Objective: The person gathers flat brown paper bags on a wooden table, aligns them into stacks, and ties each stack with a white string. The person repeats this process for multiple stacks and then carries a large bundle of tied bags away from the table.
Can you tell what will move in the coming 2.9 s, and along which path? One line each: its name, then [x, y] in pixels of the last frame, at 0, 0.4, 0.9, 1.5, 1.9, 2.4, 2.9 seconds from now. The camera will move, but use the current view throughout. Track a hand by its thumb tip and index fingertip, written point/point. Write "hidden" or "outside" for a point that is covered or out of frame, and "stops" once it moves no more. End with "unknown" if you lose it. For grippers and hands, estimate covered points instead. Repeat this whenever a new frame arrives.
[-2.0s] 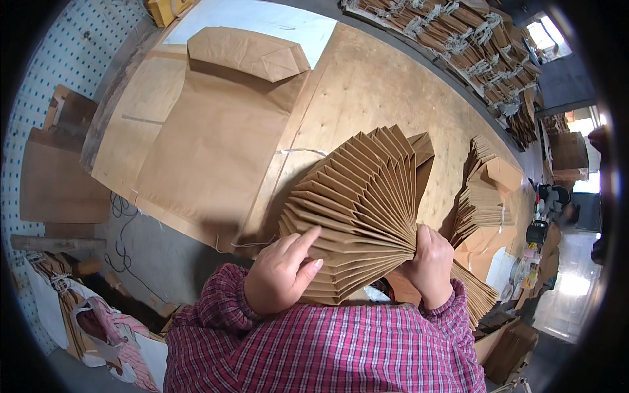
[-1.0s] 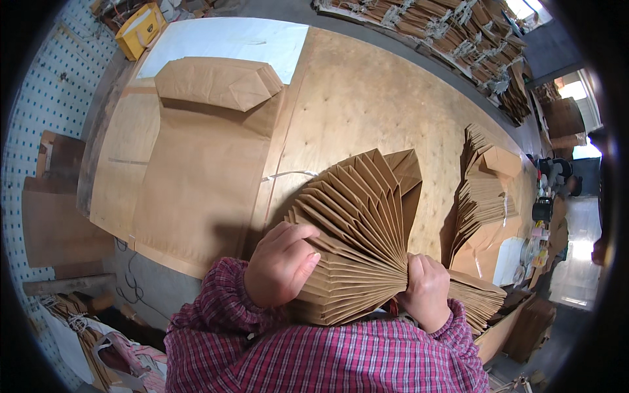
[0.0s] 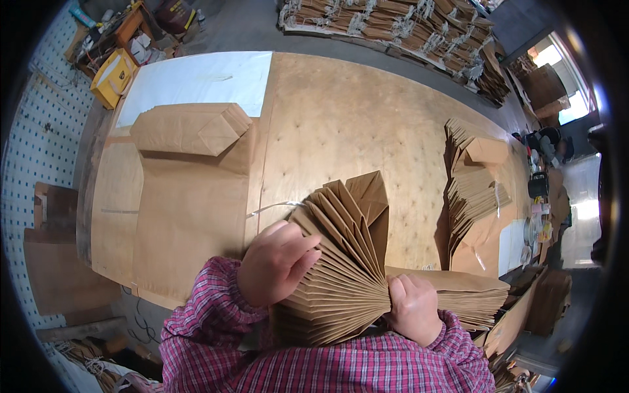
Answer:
stack of brown paper bags: [375, 290] [375, 291] [378, 288] [406, 289] [402, 311] [370, 323] [334, 331]
left hand: [317, 256]/[317, 244] [322, 245]/[311, 244] [346, 245]/[338, 221] [363, 282]/[360, 275] [351, 316]/[349, 311] [335, 289]/[325, 274] [314, 271]/[301, 259]
right hand: [389, 301]/[388, 280] [390, 301]/[388, 280] [387, 299]/[384, 282] [415, 306]/[434, 297] [397, 300]/[371, 294] [336, 375]/[334, 368] [311, 391]/[316, 375]

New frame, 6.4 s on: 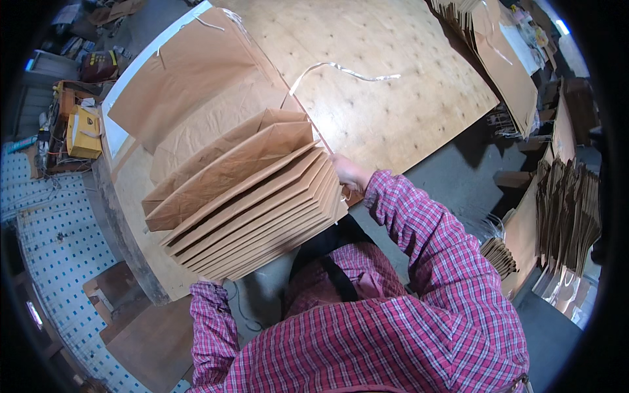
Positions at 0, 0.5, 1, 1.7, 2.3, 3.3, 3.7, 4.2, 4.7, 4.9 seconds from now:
stack of brown paper bags: [231, 157] [236, 163] [228, 148] [230, 138] [231, 141] [240, 146] [252, 149] [239, 146] [230, 151] [218, 151]
right hand: [313, 166]/[313, 172] [320, 160]/[317, 162] [322, 123]/[319, 111] [293, 89]/[285, 78] [293, 181]/[287, 171] [317, 183]/[320, 153] [327, 197]/[328, 166] [313, 190]/[318, 159] [259, 126]/[283, 118] [255, 133]/[279, 119]

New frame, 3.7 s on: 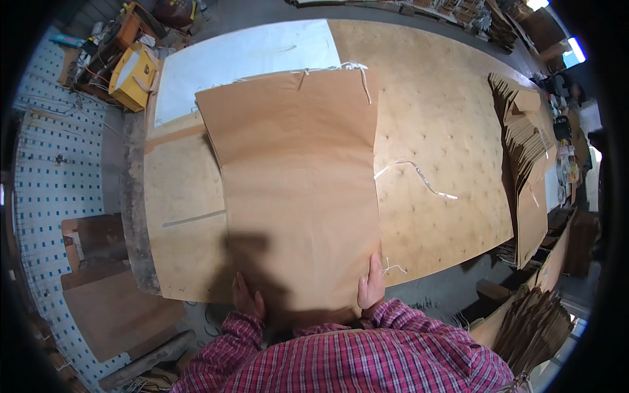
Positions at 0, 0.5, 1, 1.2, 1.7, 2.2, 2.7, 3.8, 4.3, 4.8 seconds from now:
stack of brown paper bags: [300, 192] [291, 186] [281, 189] [272, 190] [271, 187] [273, 189] [272, 185] [354, 172] stops
white plastic string: [401, 162] [401, 162] [401, 162] [401, 162] [401, 162] [401, 162] [398, 160] [389, 207] [365, 178] [361, 184]
left hand: [258, 293]/[236, 273] [251, 280]/[228, 263] [229, 196]/[220, 199] [218, 197]/[209, 196] [214, 206]/[206, 203] [219, 200]/[209, 196] [200, 201]/[199, 198] [136, 191]/[126, 204] [348, 174]/[349, 181] [343, 183]/[343, 183]
right hand: [362, 279]/[374, 255] [354, 269]/[369, 246] [336, 196]/[354, 194] [327, 198]/[349, 192] [328, 201]/[350, 190] [330, 204]/[353, 188] [367, 177]/[369, 173] [353, 187]/[353, 188] [354, 189]/[352, 188] [359, 177]/[353, 187]

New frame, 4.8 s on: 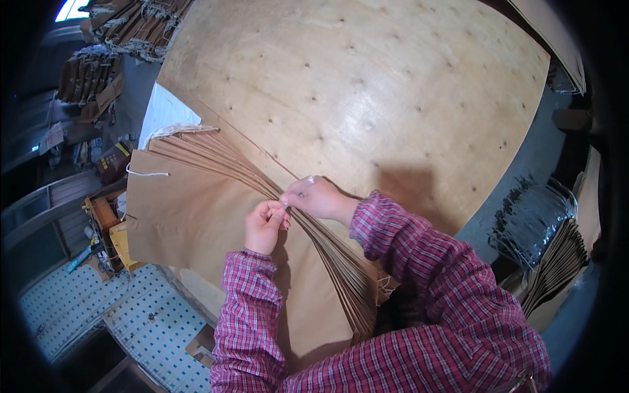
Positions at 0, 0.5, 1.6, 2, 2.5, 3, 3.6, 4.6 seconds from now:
white plastic string: [285, 203] [302, 197] [284, 212] [292, 210] [289, 207] [281, 212] [287, 209] [293, 225]
left hand: [279, 210]/[281, 208] [169, 293]/[176, 293] [277, 202]/[283, 210] [290, 215]/[289, 213] [286, 215]/[284, 210] [268, 223]/[276, 240] [290, 219]/[295, 236] [289, 232]/[287, 222]
right hand: [281, 196]/[292, 202] [310, 192]/[307, 192] [267, 190]/[261, 167] [299, 224]/[300, 224] [290, 197]/[286, 202] [294, 205]/[304, 202] [292, 213]/[296, 228] [294, 227]/[300, 226]

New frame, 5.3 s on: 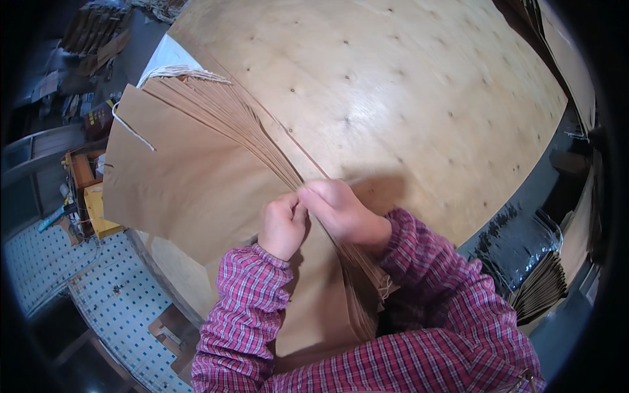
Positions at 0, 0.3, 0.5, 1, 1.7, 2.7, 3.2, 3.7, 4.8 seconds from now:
stack of brown paper bags: [241, 221] [241, 221] [241, 221] [241, 221] [241, 221] [238, 238] [208, 280] [184, 309] [167, 322]
white plastic string: [300, 196] [299, 192] [309, 202] [307, 210] [303, 207] [304, 218] [272, 228] [229, 276] [197, 294]
left hand: [307, 199]/[302, 204] [305, 196]/[306, 211] [296, 198]/[301, 208] [289, 205]/[288, 203] [288, 206]/[288, 206] [257, 268]/[241, 247] [256, 328]/[242, 304] [216, 338]/[211, 329] [220, 345]/[206, 343]
right hand: [303, 191]/[313, 207] [303, 189]/[304, 190] [323, 209]/[325, 210] [327, 237]/[324, 236] [300, 200]/[294, 202] [303, 206]/[303, 181] [309, 199]/[315, 188] [247, 262]/[252, 245] [175, 249]/[181, 235]

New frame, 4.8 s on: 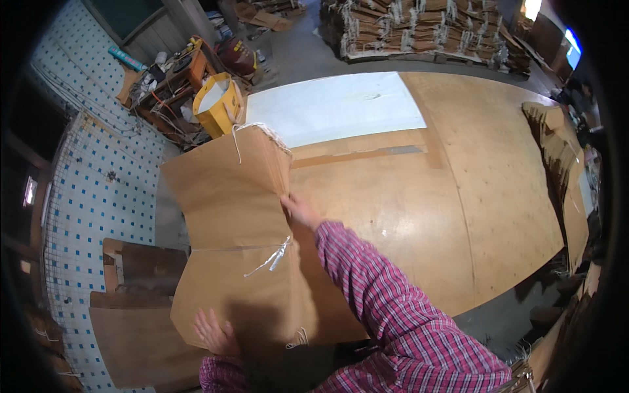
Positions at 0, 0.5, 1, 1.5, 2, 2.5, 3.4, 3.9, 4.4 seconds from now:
stack of brown paper bags: [239, 246] [373, 211] stops
white plastic string: hidden [579, 195] [579, 195] [579, 195] [574, 191] [555, 194] [483, 208] stops
left hand: [229, 323]/[210, 310] [249, 326]/[236, 320] [449, 335]/[441, 331] [501, 310]/[496, 305] [526, 270]/[520, 268] [557, 223]/[554, 221] [418, 251]/[424, 258] [532, 220]/[523, 213] [557, 210]/[551, 204]
right hand: [280, 198]/[285, 194] [393, 320]/[391, 320] [482, 358]/[479, 356] [527, 315]/[525, 311] [562, 202]/[567, 195] [548, 259]/[543, 259] [531, 257]/[528, 257] [570, 206]/[571, 200] [561, 189]/[567, 179]

